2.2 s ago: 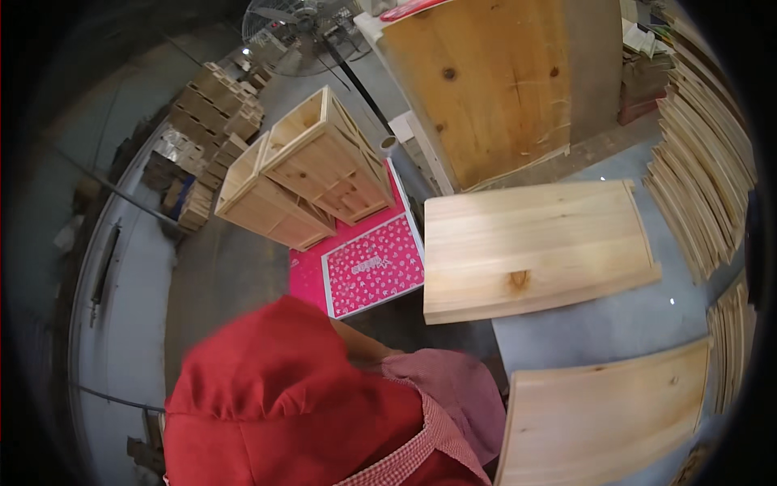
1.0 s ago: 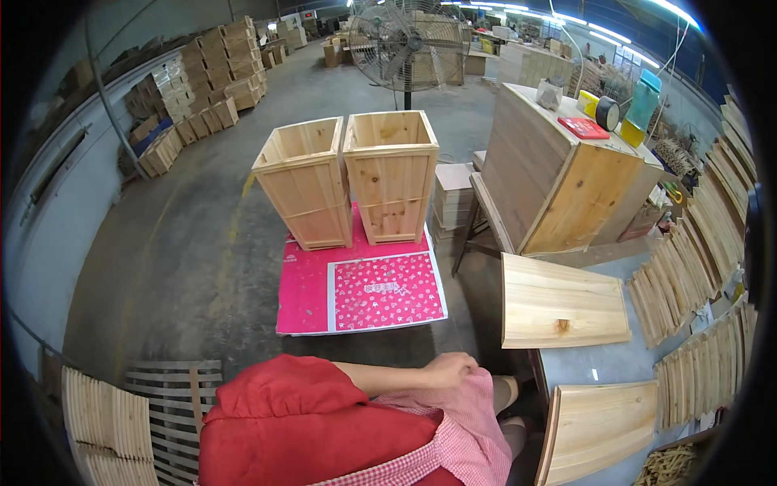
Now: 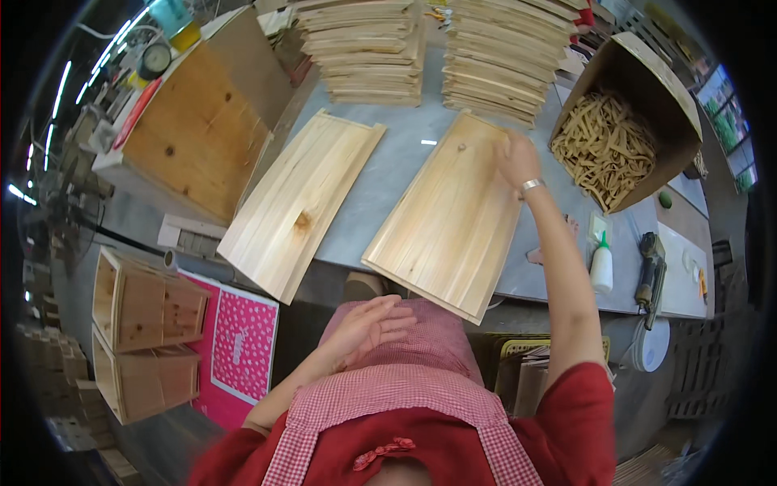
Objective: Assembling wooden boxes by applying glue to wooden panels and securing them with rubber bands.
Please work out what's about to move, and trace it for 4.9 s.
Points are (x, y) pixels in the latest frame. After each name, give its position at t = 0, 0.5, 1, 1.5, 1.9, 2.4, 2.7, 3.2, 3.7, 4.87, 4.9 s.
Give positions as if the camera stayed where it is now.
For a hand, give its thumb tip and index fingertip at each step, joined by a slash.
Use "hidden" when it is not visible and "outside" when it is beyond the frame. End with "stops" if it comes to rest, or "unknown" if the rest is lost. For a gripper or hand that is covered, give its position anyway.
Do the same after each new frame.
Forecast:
tapered wooden panel: (447, 216) (427, 219) (432, 195) (454, 224) (446, 235) (455, 226) (451, 217) (452, 209) (461, 209) (456, 266) (455, 265)
tapered wooden panel: (505, 243) (505, 243) (505, 243) (505, 243) (505, 243) (505, 243) (505, 243) (533, 232) (464, 224) (416, 238) (414, 238)
left hand: (390, 302)/(402, 300) (385, 303)/(397, 302) (391, 286)/(403, 249) (450, 338)/(471, 286) (466, 336)/(488, 304) (428, 336)/(454, 299) (416, 317)/(443, 296) (432, 312)/(454, 289) (413, 283)/(424, 256) (344, 293)/(339, 284) (344, 292)/(338, 283)
right hand: (496, 147)/(505, 136) (445, 134)/(462, 127) (552, 154)/(550, 141) (620, 241)/(611, 220) (494, 224)/(482, 203) (494, 219)/(492, 212) (509, 250)/(507, 246) (493, 260)/(501, 252) (516, 246)/(529, 233) (455, 165)/(466, 158) (454, 164)/(465, 157)

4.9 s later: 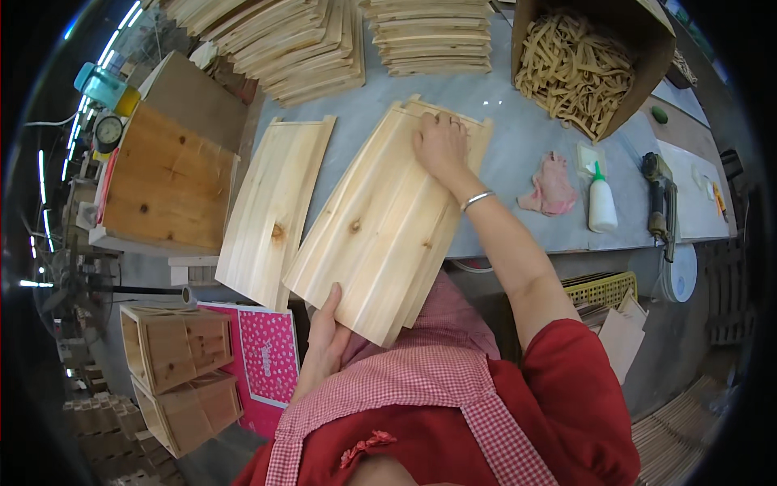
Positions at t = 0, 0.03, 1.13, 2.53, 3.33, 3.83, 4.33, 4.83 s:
tapered wooden panel: (379, 221) (377, 221) (370, 231) (418, 245) stops
wooden panel with large knot: (273, 209) (273, 209) (273, 209) (364, 219) (377, 223) (378, 217) (371, 212) (400, 236)
cross-braced wooden panel: hidden hidden hidden (266, 212) (266, 212) (260, 209) (218, 205) (262, 253)
left hand: (336, 289)/(333, 280) (336, 288)/(332, 279) (263, 306)/(274, 299) (332, 312)/(328, 307) (290, 309)/(293, 330) (238, 259)/(243, 252) (203, 254)/(195, 246) (235, 298)/(228, 288)
right hand: (417, 132)/(427, 122) (416, 132)/(426, 121) (393, 112)/(397, 95) (418, 126)/(430, 115) (426, 126)/(434, 112) (428, 124)/(434, 109) (428, 119)/(435, 107) (447, 120)/(444, 109)

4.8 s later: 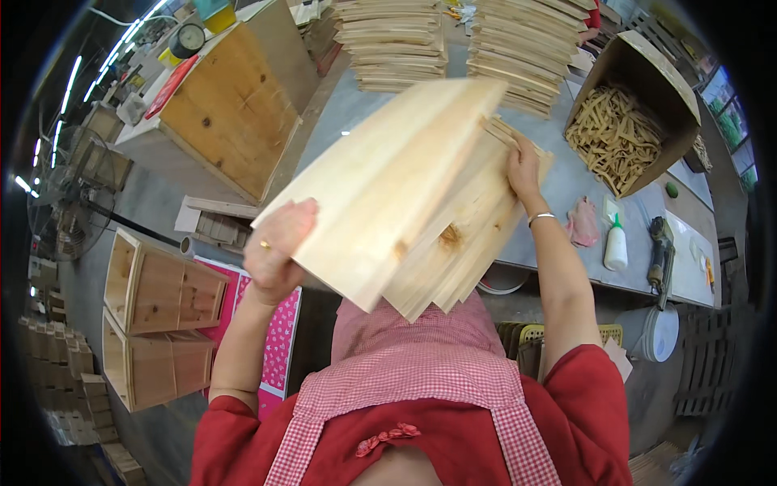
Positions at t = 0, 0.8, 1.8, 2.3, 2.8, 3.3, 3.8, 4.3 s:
tapered wooden panel: (498, 237) (500, 233) (470, 235) (481, 215) (471, 221) (462, 223) (465, 220) (469, 216)
tapered wooden panel: (474, 243) (481, 236) (451, 230) (460, 215) (450, 217) (443, 219) stops
wooden panel with large knot: (443, 237) (447, 239) (427, 231) (439, 223) (424, 220) (420, 211) stops
cross-braced wooden panel: (382, 188) (393, 206) (381, 201) (381, 203) (374, 197) (385, 195) (380, 199) (372, 204)
left hand: (306, 235)/(311, 218) (338, 273)/(341, 266) (342, 274)/(342, 265) (343, 276)/(354, 268) (323, 270)/(331, 260) (311, 266)/(308, 261) (320, 265)/(314, 260) (325, 258)/(319, 251)
right hand: (512, 148)/(511, 139) (463, 143)/(472, 134) (465, 170)/(501, 164) (463, 128)/(483, 118) (444, 127)/(465, 130) (432, 141)/(436, 135) (436, 139)/(447, 129) (438, 135)/(451, 121)

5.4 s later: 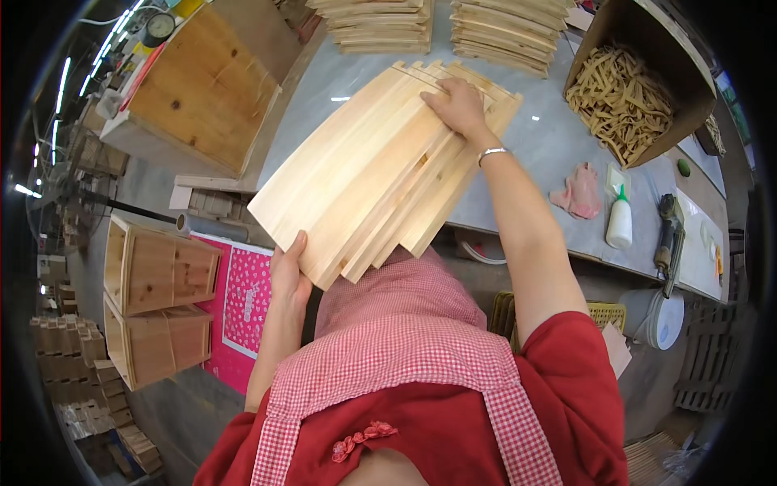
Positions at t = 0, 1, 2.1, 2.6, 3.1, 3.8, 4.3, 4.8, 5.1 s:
tapered wooden panel: (427, 188) (431, 190) (434, 199) (441, 189) (446, 181) stops
wooden panel with large knot: (407, 182) (412, 180) (410, 197) (423, 183) (426, 174) stops
cross-braced wooden panel: (350, 170) (351, 173) (354, 185) (366, 174) (364, 171) (374, 177) stops
white glue bottle with green nozzle: (620, 221) (620, 221) (620, 221) (620, 221) (620, 221) (628, 173) (498, 73) (534, 92) (536, 92)
left hand: (303, 234)/(297, 225) (301, 239)/(295, 234) (320, 258)/(324, 253) (281, 210)/(271, 191) (409, 131)/(412, 113) stops
right hand: (424, 98)/(438, 85) (426, 99)/(438, 87) (430, 95)/(444, 82) (432, 102)/(442, 90) (476, 111)/(488, 94) (626, 176)/(632, 183) (493, 70)/(515, 72) (531, 95)/(546, 85) (533, 89)/(549, 87)

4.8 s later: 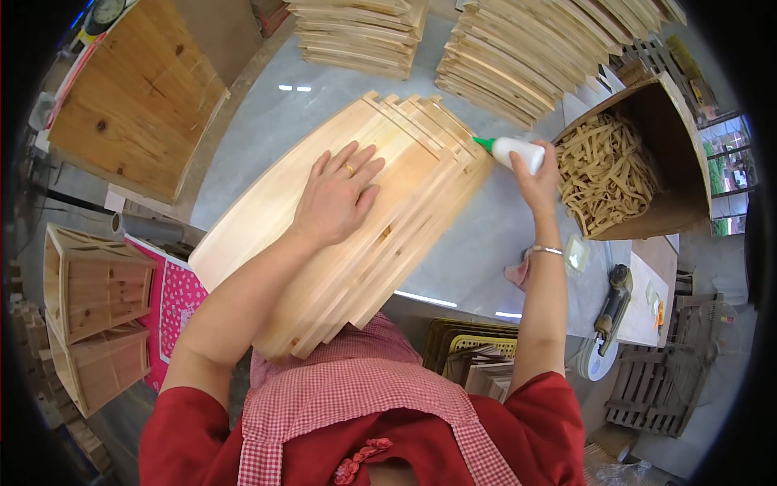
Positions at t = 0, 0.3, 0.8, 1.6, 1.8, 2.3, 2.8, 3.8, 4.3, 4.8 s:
white glue bottle with green nozzle: (516, 153) (520, 156) (473, 125) (442, 117) (463, 130) (433, 116) (465, 153) (466, 238) (368, 344) (338, 358)
left hand: (371, 190)/(378, 164) (368, 190)/(375, 164) (373, 191)/(378, 165) (374, 191)/(380, 165) (374, 191)/(379, 164) (375, 190)/(380, 163) (374, 189)/(378, 162) (375, 180)/(377, 155) (378, 184)/(378, 158) (388, 173)/(389, 148)
right hand: (512, 155)/(531, 145) (518, 153)/(534, 149) (470, 126)/(491, 113) (439, 116)/(464, 105) (461, 131)/(482, 116) (430, 115)/(455, 106) (462, 153)/(485, 138) (474, 236)/(487, 230) (372, 347)/(392, 325) (341, 367)/(355, 341)

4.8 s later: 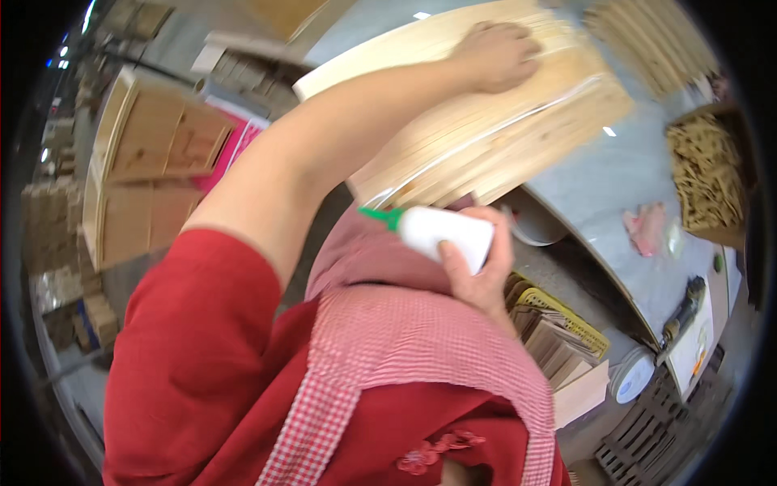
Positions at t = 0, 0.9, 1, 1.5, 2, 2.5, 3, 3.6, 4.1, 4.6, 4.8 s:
cross-braced wooden panel: (425, 103) (425, 103) (425, 103) (425, 103) (425, 103) (425, 103) (425, 103) (425, 103) (425, 103) (429, 87) (432, 80)
white glue bottle with green nozzle: (442, 234) (618, 149) (615, 152) (502, 237) (482, 234) (637, 154) (605, 170) (498, 252) (545, 242) (630, 195) (648, 171)
left hand: (534, 65)/(535, 47) (517, 64)/(521, 44) (518, 65)/(522, 45) (529, 63)/(526, 45) (525, 60)/(526, 42) (514, 66)/(520, 48) (516, 63)/(521, 44) (527, 63)/(524, 44) (287, 33)/(291, 28) (325, 139)/(336, 134) (313, 142)/(335, 138)
right hand: (444, 244)/(471, 216) (629, 147)/(631, 157) (625, 152)/(628, 160) (507, 240)/(533, 222) (491, 239)/(514, 216) (647, 154)/(645, 165) (616, 168)/(620, 177) (504, 254)/(530, 237) (559, 249)/(567, 232) (646, 205)/(643, 201) (661, 175)/(655, 181)

